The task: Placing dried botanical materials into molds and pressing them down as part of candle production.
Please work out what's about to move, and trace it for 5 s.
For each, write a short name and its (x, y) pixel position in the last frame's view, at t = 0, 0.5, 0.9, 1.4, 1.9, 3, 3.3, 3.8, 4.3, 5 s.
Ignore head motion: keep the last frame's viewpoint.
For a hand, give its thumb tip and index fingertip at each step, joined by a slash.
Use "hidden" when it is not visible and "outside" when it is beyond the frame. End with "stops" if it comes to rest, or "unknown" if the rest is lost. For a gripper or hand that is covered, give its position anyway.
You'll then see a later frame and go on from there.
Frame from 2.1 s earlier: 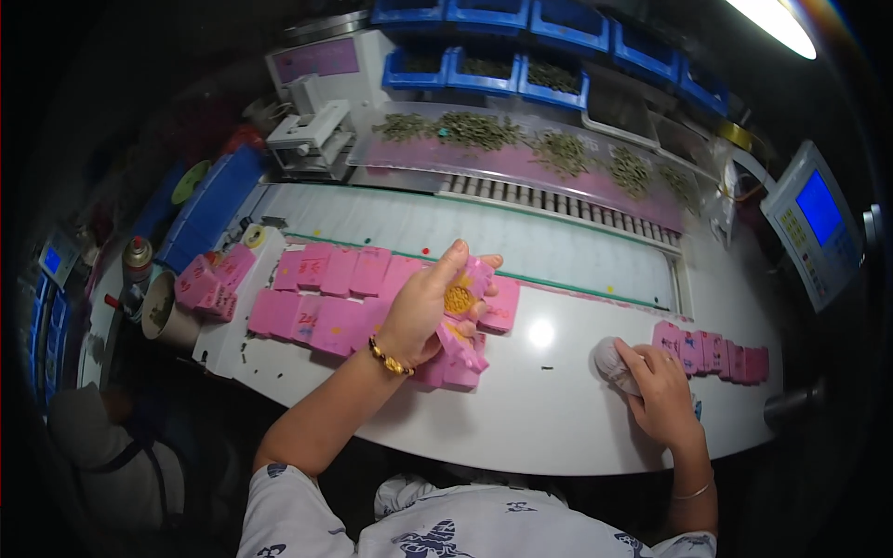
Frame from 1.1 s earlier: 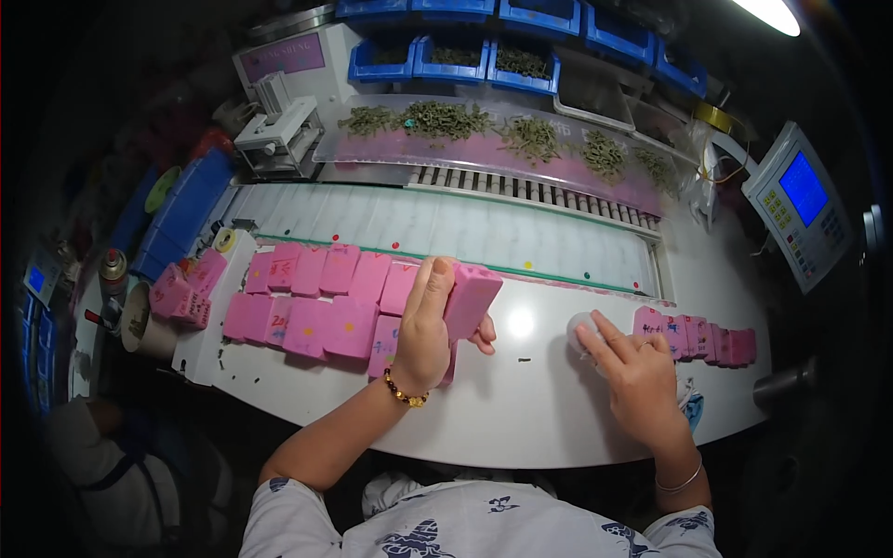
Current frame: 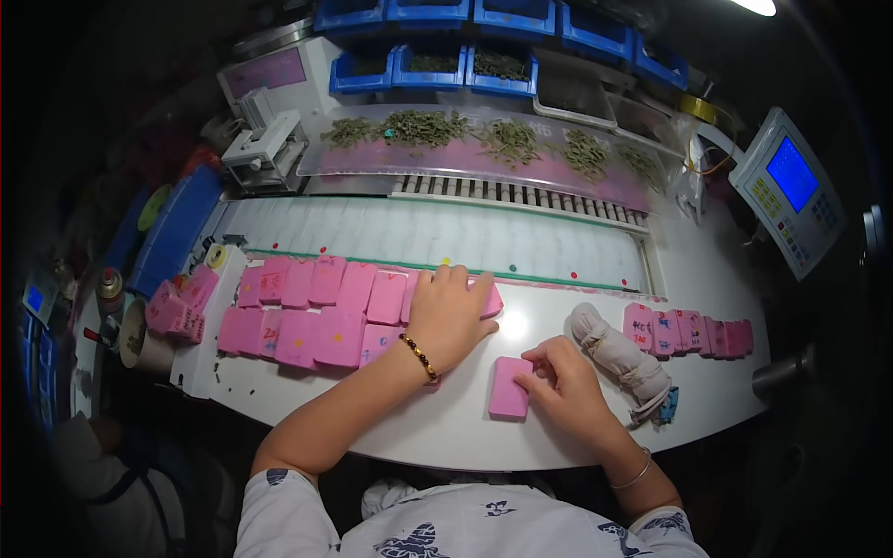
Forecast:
pink rubber mold marked 200: (486, 297) (529, 344) (526, 371) (524, 346) (487, 362) (462, 355) (499, 409) (497, 411) (497, 394) (358, 133)
small green branched sprig: hidden hidden (520, 377) (510, 333) (479, 351) (516, 348) (534, 341) (523, 353) (533, 367) (370, 88)
left hand: (489, 323)/(471, 281) (523, 378)/(544, 296) (519, 407)/(544, 331) (513, 341)/(521, 305) (478, 307)/(479, 326) (448, 286)/(463, 311) (513, 357)/(525, 359) (520, 366)/(523, 371) (512, 371)/(517, 360) (372, 94)/(383, 105)
right hand: (523, 378)/(531, 361) (511, 378)/(532, 315) (529, 398)/(532, 346) (522, 383)/(537, 357) (491, 404)/(504, 383) (526, 386)/(536, 371) (545, 384)/(549, 367) (536, 389)/(535, 386) (526, 379)/(534, 370) (539, 354)/(537, 340)

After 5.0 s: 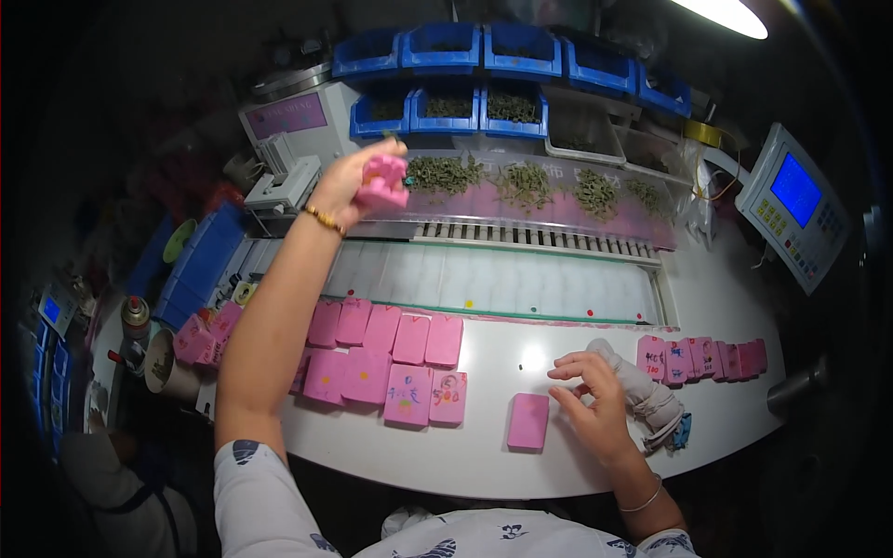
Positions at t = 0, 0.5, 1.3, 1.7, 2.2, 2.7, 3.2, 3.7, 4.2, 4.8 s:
pink rubber mold marked 200: (384, 183) (506, 300) (530, 385) (474, 333) (523, 370) (528, 381) (515, 353) (419, 296) (370, 254) (338, 252)
tied white cloth powder bag: (640, 392) (630, 382) (631, 374) (625, 395) stops
left hand: (396, 144)/(406, 154) (510, 246)/(521, 262) (520, 330)/(551, 333) (461, 279)/(489, 284) (510, 333)/(525, 340) (525, 400)/(522, 363) (513, 377)/(501, 336) (433, 306)/(406, 276) (389, 257)/(363, 244) (337, 244)/(326, 230)
right hand: (556, 389)/(554, 376) (614, 383)/(627, 339) (627, 386)/(615, 348) (613, 402)/(591, 372) (537, 371)/(536, 336) (545, 377)/(538, 355) (561, 345)/(533, 330) (549, 387)/(553, 345) (544, 420)/(543, 383) (550, 417)/(548, 385)

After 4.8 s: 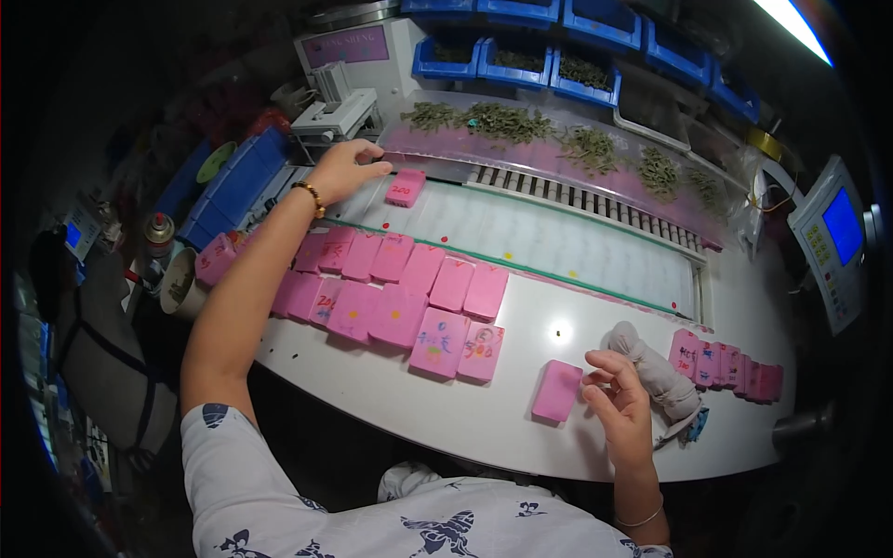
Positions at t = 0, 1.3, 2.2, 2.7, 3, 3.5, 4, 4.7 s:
pink rubber mold with small red marks: (557, 391) (557, 391) (557, 391) (557, 391) (557, 391) (557, 391) (558, 381) (536, 364)
left hand: (389, 177)/(379, 162) (302, 262)/(310, 229) (303, 237)/(306, 222) (315, 236)/(313, 224) (326, 229)/(323, 218) (317, 225)/(321, 213) (330, 259)/(338, 227) (493, 331)/(506, 298)
right hand: (584, 394)/(588, 360) (773, 313)/(791, 300) (835, 304)/(838, 298) (833, 304)/(836, 298) (783, 312)/(788, 298) (573, 435)/(586, 381) (563, 419)/(574, 361) (538, 394)/(557, 328)

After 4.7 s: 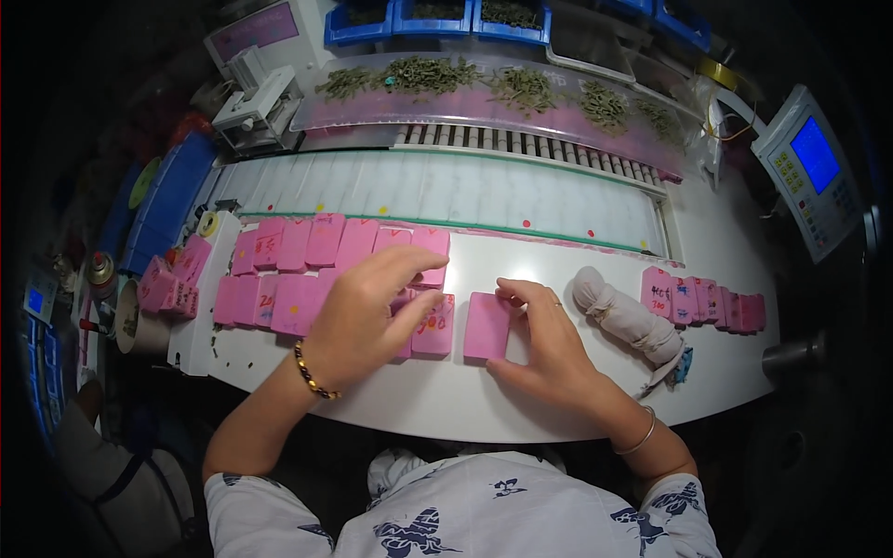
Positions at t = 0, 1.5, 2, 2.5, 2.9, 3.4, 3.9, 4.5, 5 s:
pink rubber mold with small red marks: (487, 328) (532, 318) (541, 321) (571, 329) (570, 313) (481, 253) (330, 166) (260, 171) (260, 171)
pink rubber mold marked 500: (434, 325) (434, 325) (434, 325) (434, 325) (434, 325) (434, 325) (434, 325) (429, 323) (499, 338)
left hand: (431, 301)/(438, 263) (520, 350)/(521, 283) (525, 338)/(525, 301) (516, 338)/(505, 305) (516, 343)/(515, 304) (458, 285)/(454, 253) (340, 180)/(322, 170) (361, 175)/(345, 156) (480, 326)/(513, 305)
right hand: (498, 358)/(503, 284) (519, 353)/(536, 295) (538, 344)/(539, 301) (523, 354)/(531, 325) (523, 317)/(518, 289) (621, 315)/(624, 271) (519, 383)/(516, 338) (440, 359)/(439, 285) (501, 379)/(533, 309)

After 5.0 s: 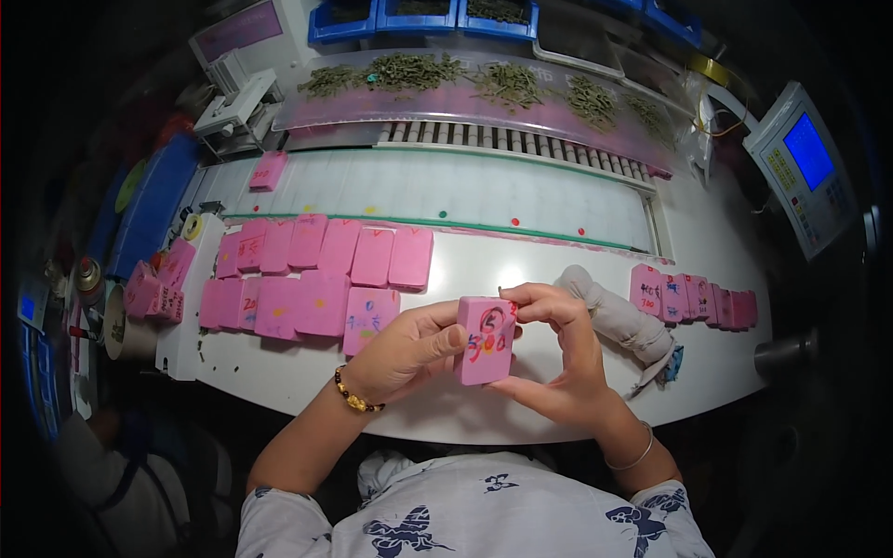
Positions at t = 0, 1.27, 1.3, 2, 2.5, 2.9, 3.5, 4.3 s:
pink rubber mold marked 500: (486, 340) (527, 344) (522, 345) (491, 353) (489, 351) (472, 394) (475, 394) (487, 345)
small green looped sprig: hidden hidden hidden (479, 339) (481, 338) (535, 319) (510, 336) (503, 291)
left hand: (466, 329)/(501, 306) (494, 310)/(524, 306) (498, 306)/(528, 308) (480, 281)/(496, 307) (479, 281)/(488, 318) (500, 308)/(526, 322) (503, 357)/(505, 353) (486, 302)/(488, 292)
right hand: (489, 382)/(521, 311) (538, 328)/(523, 296) (533, 334)/(519, 300) (491, 359)/(539, 276) (488, 355)/(499, 320) (537, 355)/(543, 355) (528, 374)/(522, 365) (532, 338)/(537, 327)

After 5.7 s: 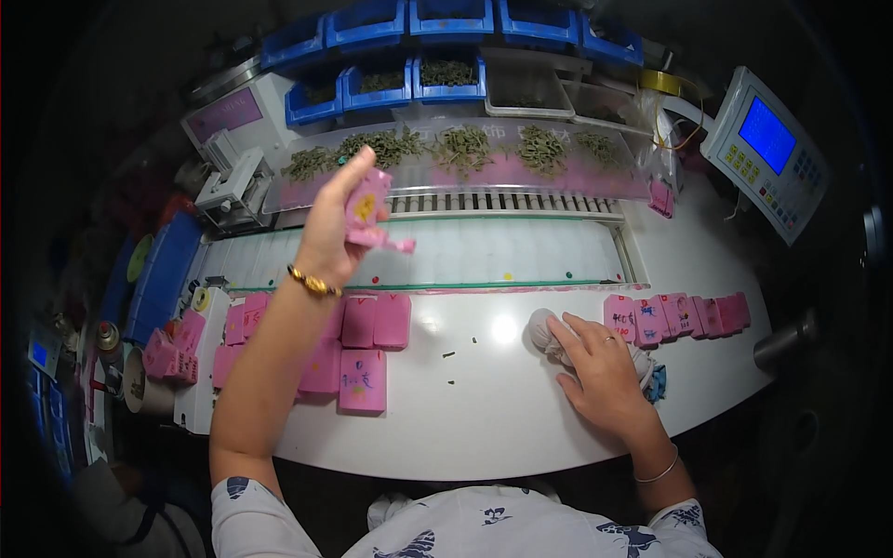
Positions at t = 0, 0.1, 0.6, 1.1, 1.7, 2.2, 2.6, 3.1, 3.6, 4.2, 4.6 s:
pink rubber mold marked 500: (371, 216) (383, 273) (458, 381) (379, 348) (440, 367) (418, 407) (299, 249) (258, 261) stops
pink rubber mold with blue writing: (363, 381) (363, 381) (363, 381) (363, 381) (363, 381) (363, 381) (363, 381) (401, 390) (445, 388) (439, 383) (451, 365)
tied white cloth powder bag: (586, 353) (582, 354) (522, 387) (536, 384) (560, 366) stops
left hand: (362, 150)/(378, 172) (378, 198)/(394, 220) (456, 298)/(481, 302) (401, 275)/(401, 277) (466, 356)/(450, 336) (448, 429)/(454, 378) (320, 257)/(302, 247) (360, 256)/(345, 240) (452, 409)/(477, 357) (452, 431)/(461, 334) (455, 396)/(453, 311)
right hand: (570, 365)/(559, 323) (572, 364)/(550, 322) (513, 406)/(470, 375) (524, 403)/(486, 368) (481, 374)/(482, 333) (476, 402)/(469, 370) (388, 412)/(378, 372) (430, 420)/(433, 389) (469, 436)/(477, 359) (464, 418)/(466, 347) (462, 399)/(482, 319)

